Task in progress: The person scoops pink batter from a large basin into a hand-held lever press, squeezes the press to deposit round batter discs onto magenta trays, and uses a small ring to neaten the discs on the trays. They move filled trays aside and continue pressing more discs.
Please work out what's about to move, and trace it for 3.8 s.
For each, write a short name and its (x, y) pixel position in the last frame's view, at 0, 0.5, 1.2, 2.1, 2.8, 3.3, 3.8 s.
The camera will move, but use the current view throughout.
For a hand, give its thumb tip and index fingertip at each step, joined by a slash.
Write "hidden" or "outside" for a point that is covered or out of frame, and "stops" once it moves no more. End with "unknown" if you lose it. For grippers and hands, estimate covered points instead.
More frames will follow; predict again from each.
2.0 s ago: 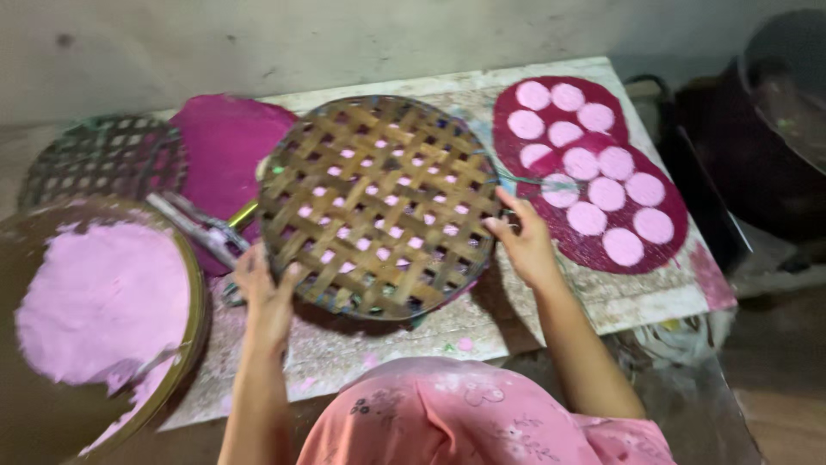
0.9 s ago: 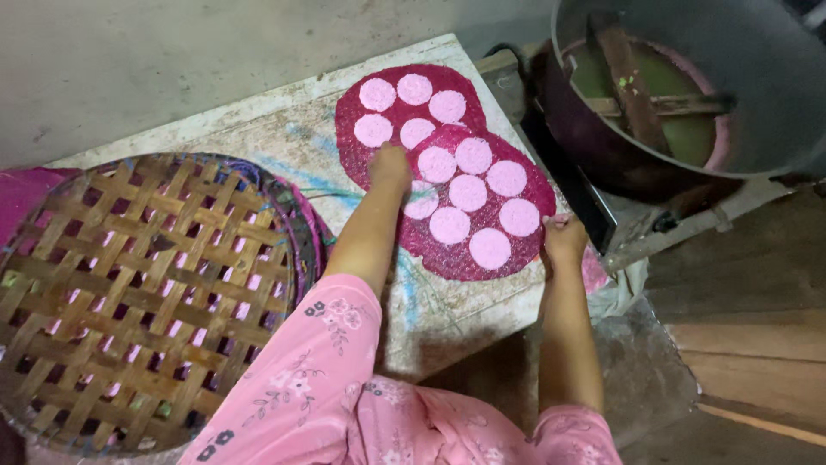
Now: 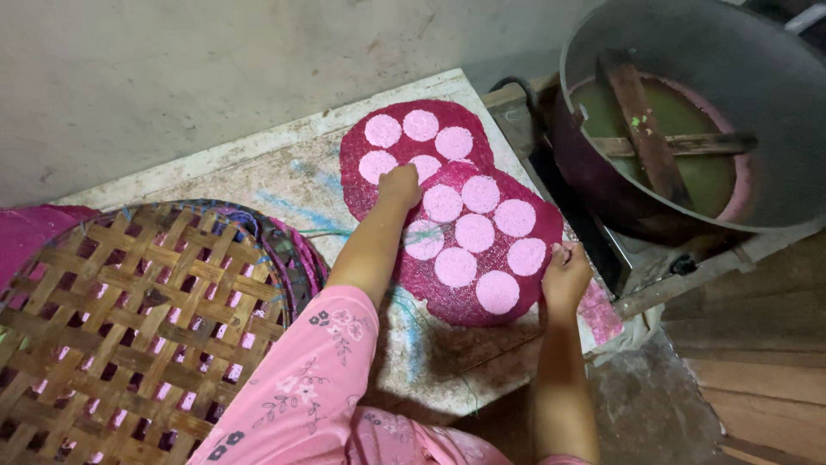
magenta mesh mat with eight pink discs: (475, 243) (464, 237) (401, 142) (391, 168) outside outside outside
left hand: (414, 183)/(412, 178) (409, 185)/(404, 179) (351, 104)/(337, 99) (326, 126)/(320, 120) (531, 384)/(527, 365) outside outside
right hand: (557, 244)/(560, 246) (547, 235)/(550, 238) (480, 106)/(480, 106) (444, 174)/(445, 175) outside outside outside

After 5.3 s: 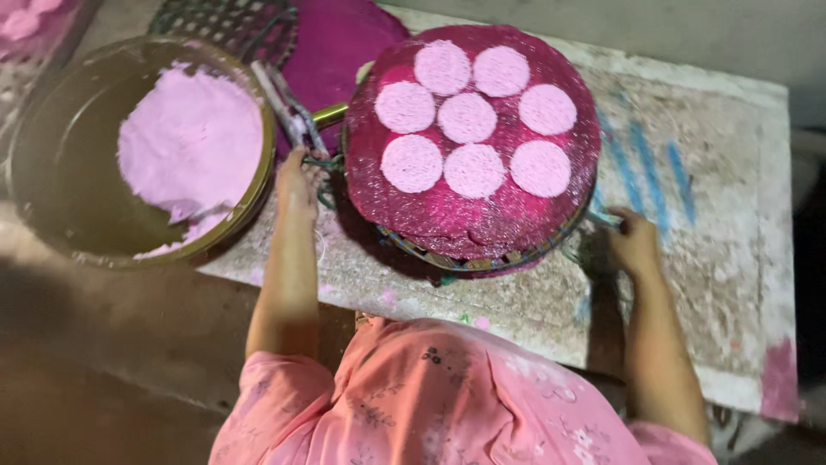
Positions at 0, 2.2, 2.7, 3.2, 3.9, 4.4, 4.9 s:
round woven bamboo tray stack with green strings: (465, 261) (386, 261) (441, 291) (643, 257) outside outside outside
magenta mesh mat with eight pink discs: (470, 136) (455, 168) (546, 175) outside outside outside outside
left hand: (298, 135)/(308, 137) (276, 76)/(298, 70) outside (705, 139)/(704, 144) outside outside (631, 99)/(614, 76)
right hand: (601, 221)/(606, 200) outside outside (812, 346)/(804, 355) outside outside unknown

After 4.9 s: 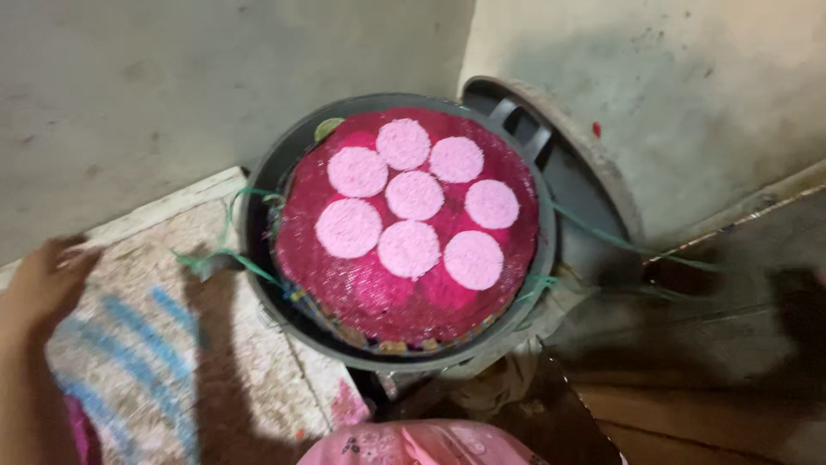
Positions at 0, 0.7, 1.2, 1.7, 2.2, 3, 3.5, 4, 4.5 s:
large metal pot lid: (578, 174) (584, 176) (577, 158) (468, 183) (444, 191) (445, 175) (436, 164) (436, 164) hidden
woven tray with empty magenta liner: (80, 429) (80, 429) (80, 429) (80, 429) (80, 429) (80, 429) (80, 429) (80, 429) outside
left hand: (107, 242)/(85, 230) (126, 241)/(103, 216) (246, 240)/(237, 207) (396, 322)/(388, 286) (378, 311)/(355, 272) (368, 283)/(348, 248) (337, 291)/(301, 257) outside outside

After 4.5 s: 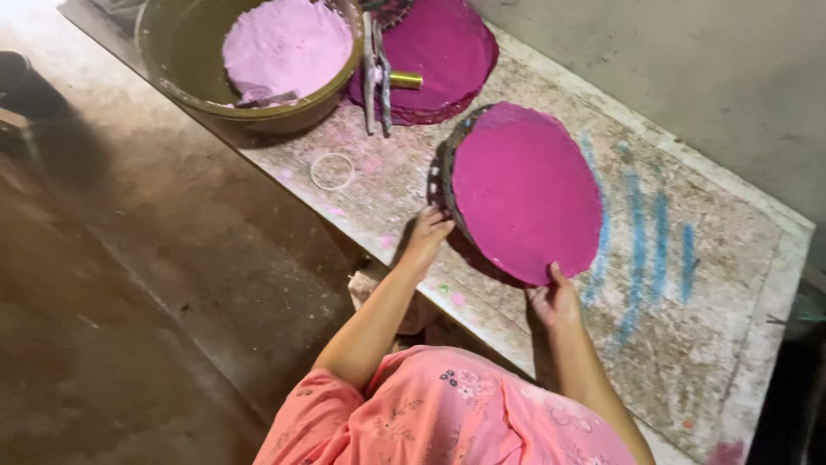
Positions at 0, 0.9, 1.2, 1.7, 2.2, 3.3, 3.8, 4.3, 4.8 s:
woven tray with empty magenta liner: (524, 194) (520, 182) (471, 167) (475, 157) stops
small white ring: (332, 171) (332, 171) (332, 171) (332, 171) (331, 174) (421, 174) stops
hand-held lever press with brass cylinder: (379, 78) (379, 78) (379, 78) (379, 78) (394, 75) (589, 181) (407, 153) (299, 172) (271, 88)
left hand: (456, 217)/(441, 196) (414, 174)/(407, 166) (347, 215)/(340, 202) (356, 209)/(346, 186) (327, 201)/(327, 194) (419, 161)/(410, 149) (400, 185)/(421, 150) (302, 166)/(322, 162) (254, 106)/(273, 106)
right hand: (553, 251)/(545, 244) (573, 227)/(571, 221) (527, 198)/(526, 190) (488, 224)/(497, 188) (378, 104)/(413, 61) (559, 230)/(572, 231) (455, 198)/(458, 163) (347, 138)/(372, 157) (360, 1)/outside

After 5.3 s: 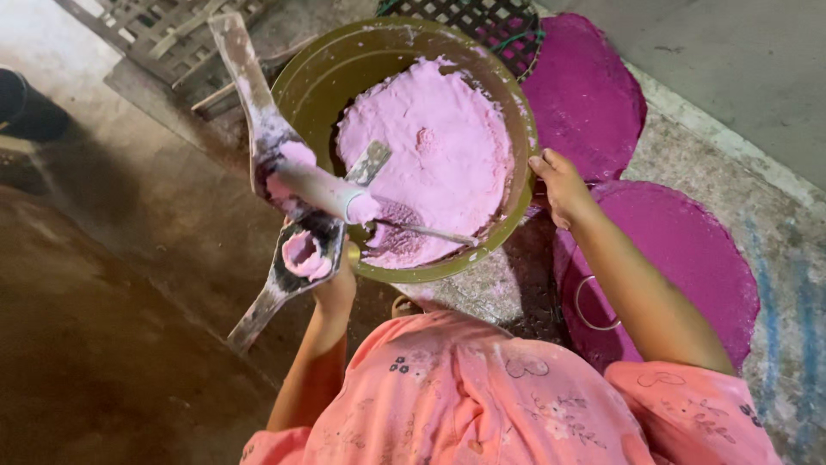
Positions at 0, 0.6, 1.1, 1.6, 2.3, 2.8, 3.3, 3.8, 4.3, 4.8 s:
hand-held lever press with brass cylinder: (305, 226) (299, 186) (302, 180) (299, 173) (296, 171) (308, 174) (356, 189) (317, 157) (366, 184) (345, 200)
thin metal spatula: (426, 231) (426, 231) (426, 231) (361, 190) (378, 203) (444, 188) (433, 207) (429, 219) (452, 205) (423, 203)
left hand: (343, 239)/(340, 235) (330, 218)/(309, 199) (330, 201)/(321, 192) (334, 186)/(303, 157) (332, 182)/(302, 156) (343, 183)/(311, 145) (383, 203)/(370, 157) (352, 163)/(342, 138) (380, 177)/(336, 119) (380, 213)/(376, 181)
right hand: (531, 158)/(523, 153) (424, 172)/(425, 109) (392, 219)/(395, 190) (403, 186)/(402, 179) (440, 224)/(433, 223) (502, 195)/(473, 186) (482, 218)/(459, 199) (466, 240)/(440, 202) (486, 209)/(476, 206) (537, 220)/(513, 208)

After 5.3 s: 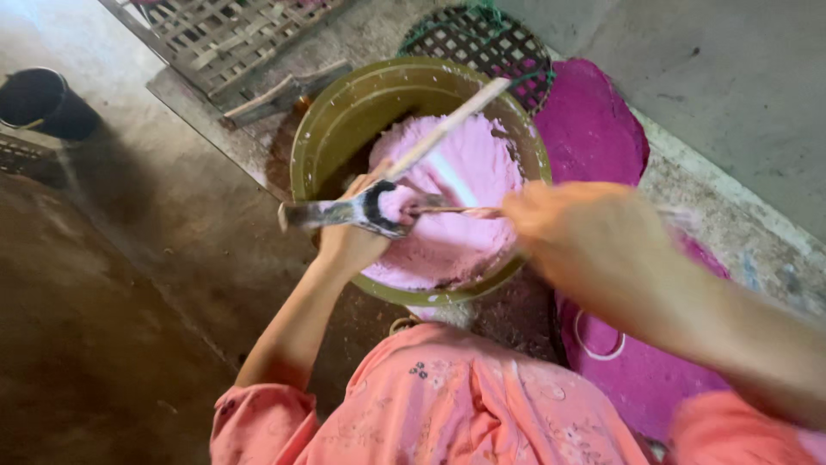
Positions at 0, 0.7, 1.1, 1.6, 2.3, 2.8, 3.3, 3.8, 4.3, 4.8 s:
hand-held lever press with brass cylinder: (379, 204) (370, 182) (372, 170) (361, 176) (391, 200) (374, 213) (271, 160) (534, 301) (612, 360) (561, 247)
thin metal spatula: (462, 211) (429, 221) (430, 213) (504, 171) (470, 217) (458, 210) (456, 186) (460, 219) (460, 219) hidden
left hand: (413, 218)/(408, 186) (390, 182)/(360, 143) (378, 180)/(364, 137) (376, 212)/(374, 196) (399, 194)/(376, 141) (397, 224)/(390, 188) (312, 175)/(308, 170) (511, 329)/(521, 289) (546, 360)/(569, 306) (551, 296)/(563, 202)
right hand: (509, 227)/(502, 220) (463, 242)/(440, 204) (459, 238)/(441, 203) (514, 189)/(504, 161) (497, 231)/(474, 220) (530, 233)/(496, 204) (516, 214)/(495, 174) (722, 276)/(656, 203) (702, 422)/(764, 435) (634, 365)/(581, 290)

